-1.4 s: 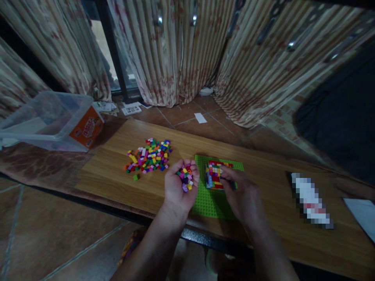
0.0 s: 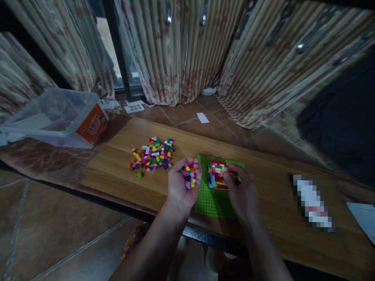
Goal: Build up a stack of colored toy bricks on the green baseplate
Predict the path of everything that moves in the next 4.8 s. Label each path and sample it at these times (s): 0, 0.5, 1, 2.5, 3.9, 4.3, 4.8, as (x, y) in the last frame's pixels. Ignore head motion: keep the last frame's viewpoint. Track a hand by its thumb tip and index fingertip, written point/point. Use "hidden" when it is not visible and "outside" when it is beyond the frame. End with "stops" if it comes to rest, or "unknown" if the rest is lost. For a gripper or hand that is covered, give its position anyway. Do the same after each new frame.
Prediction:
handful of colored toy bricks: (189, 175) (193, 177) (196, 175) (192, 174) (200, 175) (201, 177) (197, 175)
left hand: (188, 161)/(190, 161) (192, 161)/(194, 162) (196, 160)/(200, 163) (190, 160)/(192, 161) (199, 160)/(205, 161) (199, 163)/(204, 163) (195, 163)/(198, 165)
right hand: (227, 173)/(228, 167) (213, 184)/(208, 180) (201, 189)/(196, 188) (231, 174)/(229, 167) (207, 183)/(203, 176) (213, 181)/(208, 173) (201, 191)/(194, 190)

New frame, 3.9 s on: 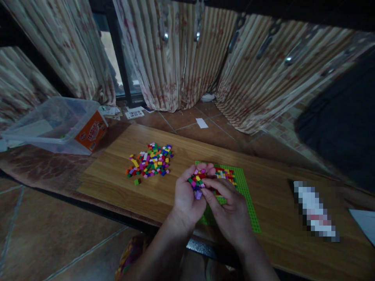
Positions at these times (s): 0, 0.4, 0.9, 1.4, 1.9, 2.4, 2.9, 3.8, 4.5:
handful of colored toy bricks: (197, 183) (199, 184) (195, 182) (193, 184) (187, 182) (187, 181) (187, 181) (191, 180) (195, 182)
small purple brick: hidden hidden hidden hidden hidden hidden hidden (195, 191) (206, 188)
left hand: (196, 167)/(203, 167) (197, 169)/(202, 170) (192, 170)/(196, 172) (194, 173)/(197, 176) (187, 169)/(188, 169) (187, 167)/(189, 168) (186, 167)/(188, 167) (188, 165)/(193, 166) (194, 168)/(198, 169)
right hand: (205, 190)/(200, 183) (211, 188)/(205, 180) (198, 199)/(191, 198) (194, 204)/(188, 207) (229, 187)/(225, 181) (223, 185)/(220, 183) (221, 183)/(219, 182) (223, 185)/(219, 183) (210, 191)/(204, 187)

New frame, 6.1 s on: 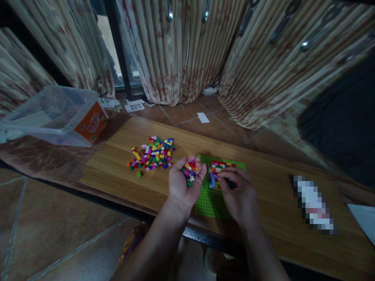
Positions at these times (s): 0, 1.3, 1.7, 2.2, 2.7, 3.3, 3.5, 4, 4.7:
handful of colored toy bricks: (190, 173) (204, 178) (199, 177) (196, 173) (192, 172) (189, 177) (189, 177) (183, 172) (187, 172)
small red brick: hidden hidden (205, 182) (209, 179) (203, 182) (195, 189) (193, 192) (244, 181) (239, 180)
left hand: (188, 159)/(191, 159) (202, 161)/(213, 157) (199, 161)/(206, 157) (194, 160)/(198, 157) (189, 159)/(192, 157) (188, 162)/(190, 165) (188, 161)/(189, 164) (182, 158)/(182, 158) (185, 159)/(185, 158)
right hand: (220, 176)/(217, 177) (216, 176)/(210, 168) (208, 181)/(201, 172) (210, 184)/(206, 178) (205, 187)/(201, 183) (198, 198)/(188, 197) (198, 196)/(189, 193) (248, 183)/(244, 180) (241, 182)/(241, 174)

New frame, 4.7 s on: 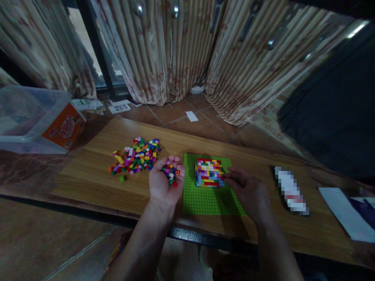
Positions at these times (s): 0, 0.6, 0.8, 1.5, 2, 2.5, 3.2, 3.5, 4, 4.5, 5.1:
handful of colored toy bricks: (171, 173) (171, 174) (171, 174) (172, 173) (179, 172) (181, 171) (178, 173) (178, 173) (178, 173) (177, 173) (181, 172)
small red brick: (175, 184) (175, 184) (175, 184) (176, 185) (181, 187) (181, 187) (221, 176) (220, 177) (225, 175) (219, 174) hidden
small orange brick: (178, 173) (178, 172) (178, 173) (179, 173) (188, 173) (188, 173) (188, 173) (187, 173) (186, 173) (186, 172) (190, 174)
left hand: (169, 159)/(168, 159) (169, 160)/(169, 158) (170, 160)/(169, 159) (170, 160)/(170, 158) (174, 158)/(178, 158) (176, 158)/(182, 159) (175, 159)/(178, 159) (175, 159)/(178, 159) (174, 159)/(177, 158) (174, 159)/(176, 158) (177, 158)/(181, 158)
right hand: (226, 178)/(226, 170) (222, 174)/(223, 170) (221, 174)/(222, 171) (220, 175)/(221, 173) (212, 177)/(211, 174) (184, 190)/(179, 188) (226, 177)/(220, 176) (222, 179)/(218, 180) (225, 174)/(225, 176) (220, 173)/(222, 173) (226, 170)/(226, 173)

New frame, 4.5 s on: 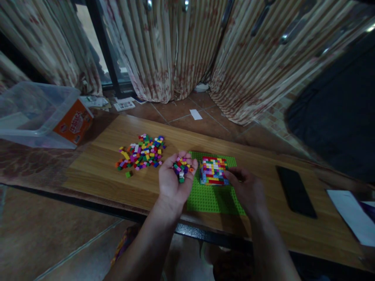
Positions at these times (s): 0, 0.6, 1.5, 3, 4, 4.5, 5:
small orange brick: (191, 169) (195, 171) (187, 187) (239, 176) (221, 175) (228, 172) hidden
small pink brick: hidden hidden (186, 185) (177, 183) stops
right hand: (225, 171)/(227, 172) (232, 169)/(231, 171) (191, 191)/(186, 188) (240, 172)/(239, 166) (225, 177)/(223, 174) (228, 173)/(228, 170) (225, 171)/(225, 167)

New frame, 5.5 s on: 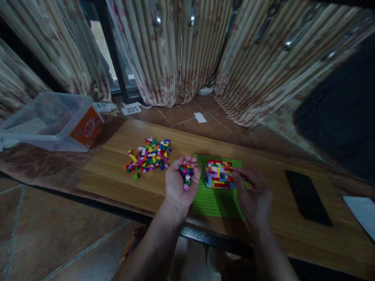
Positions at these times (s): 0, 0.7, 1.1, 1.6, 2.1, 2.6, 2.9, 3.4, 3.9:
handful of colored toy bricks: (187, 174) (193, 173) (191, 174) (188, 174) (188, 174) (187, 173) (187, 173) (192, 173) (195, 172)
small pink brick: (186, 187) (204, 182) (215, 179) (230, 178) (226, 178) hidden hidden hidden hidden
left hand: (186, 159)/(188, 159) (193, 161)/(196, 163) (190, 161)/(193, 162) (187, 160)/(191, 160) (186, 160)/(190, 160) (186, 160)/(189, 160) (187, 160)/(189, 160) (189, 159)/(193, 160) (192, 159)/(199, 159)
right hand: (234, 175)/(232, 172) (194, 192)/(188, 191) (216, 184)/(214, 179) (231, 179)/(230, 177) (226, 180)/(226, 178) (229, 175)/(230, 173) (226, 175)/(228, 173) (232, 174)/(232, 174) (195, 187)/(194, 187)

